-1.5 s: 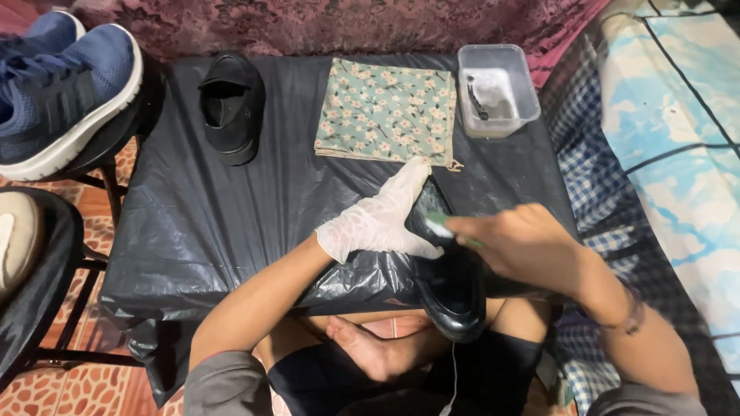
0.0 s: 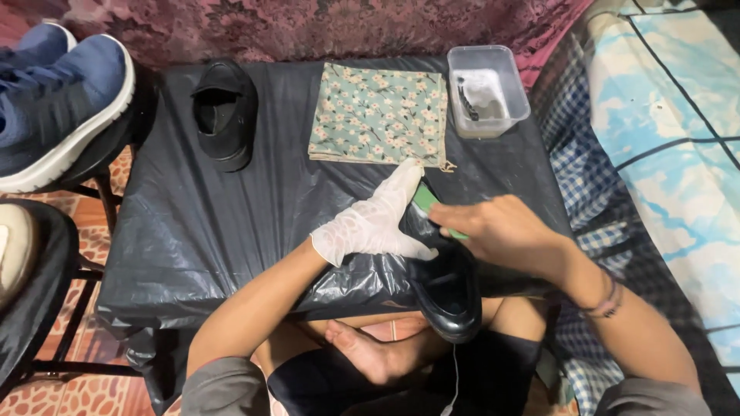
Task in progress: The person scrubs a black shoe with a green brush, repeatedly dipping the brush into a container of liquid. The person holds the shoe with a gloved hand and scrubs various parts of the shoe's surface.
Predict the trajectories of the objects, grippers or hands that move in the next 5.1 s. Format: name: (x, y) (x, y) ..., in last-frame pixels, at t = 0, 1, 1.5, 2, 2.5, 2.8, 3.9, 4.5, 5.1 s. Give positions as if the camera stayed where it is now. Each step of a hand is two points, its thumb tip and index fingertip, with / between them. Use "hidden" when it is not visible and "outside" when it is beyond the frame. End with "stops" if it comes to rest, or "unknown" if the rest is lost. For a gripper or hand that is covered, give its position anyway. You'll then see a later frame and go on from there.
green scrub brush: (446, 220) (446, 211) (434, 200) (453, 214) (450, 204) (454, 203) (442, 188) (448, 181) (463, 159)
shiny black loafer: (442, 263) (443, 266) (441, 268) (443, 264) (436, 262) (430, 261) (429, 267) stops
left hand: (432, 254)/(418, 167) (432, 257)/(421, 167) (432, 259)/(424, 169) (413, 229)/(430, 175) (424, 213)/(429, 168) (417, 204)/(429, 169) (426, 223)/(433, 164) (426, 224)/(431, 167) (431, 226)/(428, 169)
right hand: (449, 232)/(429, 214) (480, 224)/(443, 207) (458, 205)/(433, 199) (468, 217)/(459, 215) (464, 210)/(464, 212) (474, 208)/(477, 210) (438, 185)/(433, 179) (451, 174)/(446, 169) (463, 150)/(466, 138)

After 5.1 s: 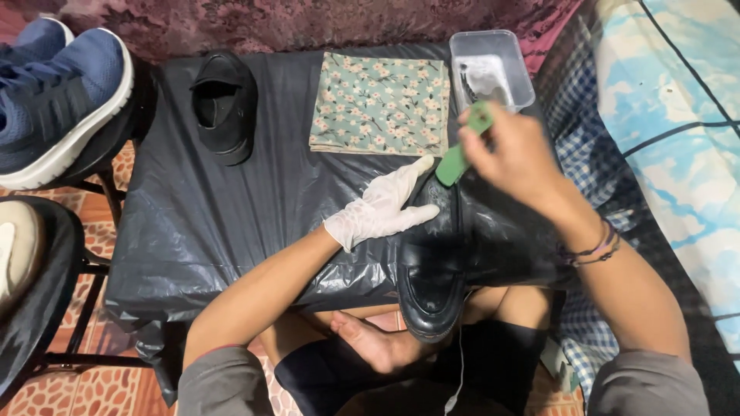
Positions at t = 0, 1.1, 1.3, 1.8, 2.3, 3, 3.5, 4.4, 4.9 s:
green scrub brush: (464, 146) (505, 84) (523, 76) (526, 76) (530, 72) (543, 69) (539, 70) (517, 118) (444, 192)
left hand: (434, 215)/(429, 157) (424, 203)/(429, 159) (423, 201)/(430, 158) (425, 200)/(430, 157) (423, 192)/(429, 155) (418, 183)/(425, 154) (418, 183)/(425, 154) (419, 240)/(436, 155) (423, 242)/(436, 143)
right hand: (464, 136)/(467, 124) (499, 72)/(519, 75) (522, 56)/(535, 65) (534, 52)/(532, 58) (541, 48)/(541, 56) (568, 42)/(565, 49) (562, 45)/(558, 53) (527, 87)/(543, 95) (430, 182)/(454, 173)

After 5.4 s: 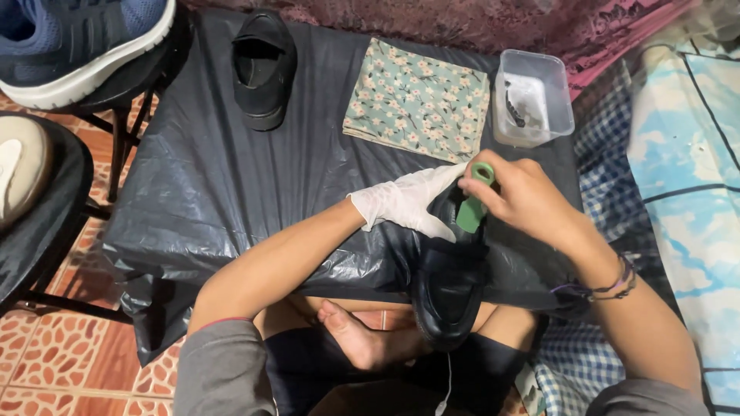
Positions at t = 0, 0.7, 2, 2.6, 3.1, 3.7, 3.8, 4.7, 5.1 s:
green scrub brush: (475, 201) (478, 195) (483, 167) (476, 179) (479, 173) (471, 188) (475, 171) (469, 187) (471, 180)
right hand: (465, 182)/(471, 180) (466, 177)/(473, 173) (477, 153)/(483, 144) (467, 167)/(474, 160) (476, 160)/(482, 147) (463, 176)/(471, 166) (470, 160)/(476, 151) (460, 170)/(465, 160) (461, 169)/(466, 159)

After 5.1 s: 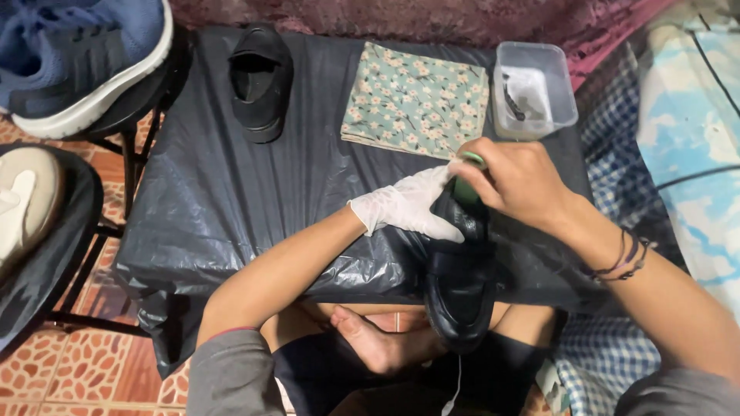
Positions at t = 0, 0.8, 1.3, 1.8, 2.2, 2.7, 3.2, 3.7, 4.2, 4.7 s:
green scrub brush: (468, 180) (465, 191) (478, 176) (488, 161) (476, 170) (488, 165) (479, 174) (472, 173) (561, 119) (558, 108)
shiny black loafer: (461, 262) (458, 264) (458, 264) (456, 265) (456, 268) (452, 268) (445, 262) (444, 259) stops
left hand: (464, 245)/(468, 167) (470, 230)/(468, 173) (460, 233)/(464, 159) (466, 228)/(472, 157) (461, 226)/(465, 158) (461, 220)/(474, 157) (444, 205)/(462, 157) (447, 204)/(470, 163) (441, 198)/(446, 180) (441, 196)/(422, 198)
right hand: (457, 170)/(462, 160) (450, 182)/(459, 173) (471, 168)/(482, 167) (480, 147)/(491, 134) (472, 149)/(476, 145) (486, 151)/(499, 143) (476, 169)/(486, 166) (469, 161)/(484, 158) (587, 94)/(601, 101) (570, 85)/(578, 97)

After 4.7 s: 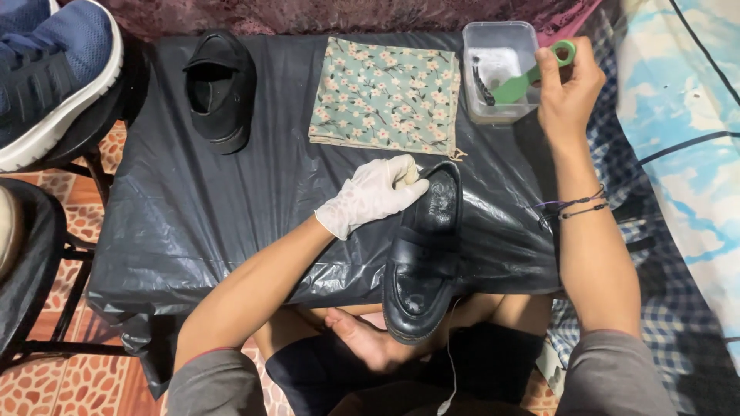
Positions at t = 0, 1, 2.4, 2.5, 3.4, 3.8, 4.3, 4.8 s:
green scrub brush: (531, 76) (559, 63) (550, 77) (551, 77) (563, 69) (554, 66) (490, 157) (454, 171)
left hand: (418, 186)/(400, 191) (419, 186)/(400, 190) (419, 187)/(400, 191) (418, 187)/(400, 192) (419, 187)/(400, 191) (420, 188)/(418, 173) (416, 188)/(435, 163) (417, 201)/(434, 162)
right hand: (540, 50)/(550, 62) (600, 32)/(597, 46) (565, 39)/(586, 66) (565, 38)/(585, 64) (601, 29)/(606, 63) (593, 29)/(591, 53) (486, 145)/(510, 146) (457, 177)/(454, 170)

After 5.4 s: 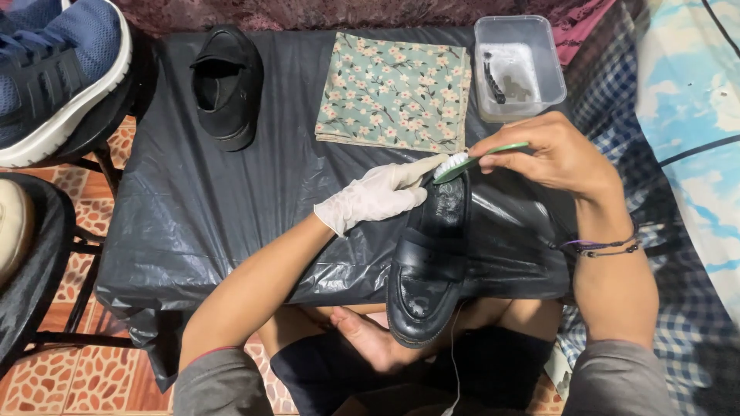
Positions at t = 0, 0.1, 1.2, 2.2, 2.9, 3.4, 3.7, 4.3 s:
green scrub brush: (476, 161) (476, 159) (492, 135) (465, 156) (485, 142) (478, 141) (479, 130) (477, 134)
shiny black loafer: (431, 255) (432, 255) (431, 257) (429, 255) (422, 250) (425, 248) (427, 247) (421, 240)
left hand: (415, 198)/(443, 160) (414, 197)/(444, 160) (420, 197)/(437, 163) (424, 189)/(441, 160) (425, 178)/(433, 164) (423, 174)/(426, 172) (426, 174)/(422, 165) (422, 309)/(429, 272)
right hand: (489, 165)/(475, 154) (489, 164)/(477, 153) (498, 127)/(487, 126) (466, 146)/(459, 147) (489, 130)/(480, 134) (484, 123)/(472, 128) (486, 102)/(477, 109) (487, 114)/(478, 120)

